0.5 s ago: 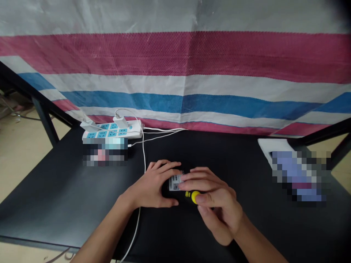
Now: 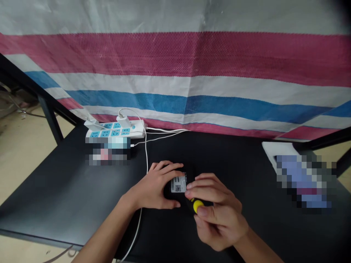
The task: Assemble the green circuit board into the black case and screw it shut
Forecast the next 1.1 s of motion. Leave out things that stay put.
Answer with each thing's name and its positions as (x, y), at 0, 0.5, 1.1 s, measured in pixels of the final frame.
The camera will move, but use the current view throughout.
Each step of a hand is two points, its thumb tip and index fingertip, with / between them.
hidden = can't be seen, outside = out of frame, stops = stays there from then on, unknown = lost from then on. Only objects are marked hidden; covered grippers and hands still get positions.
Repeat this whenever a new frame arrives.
right hand: (199, 211)/(197, 217) (196, 205)/(195, 213) (189, 195)/(193, 205)

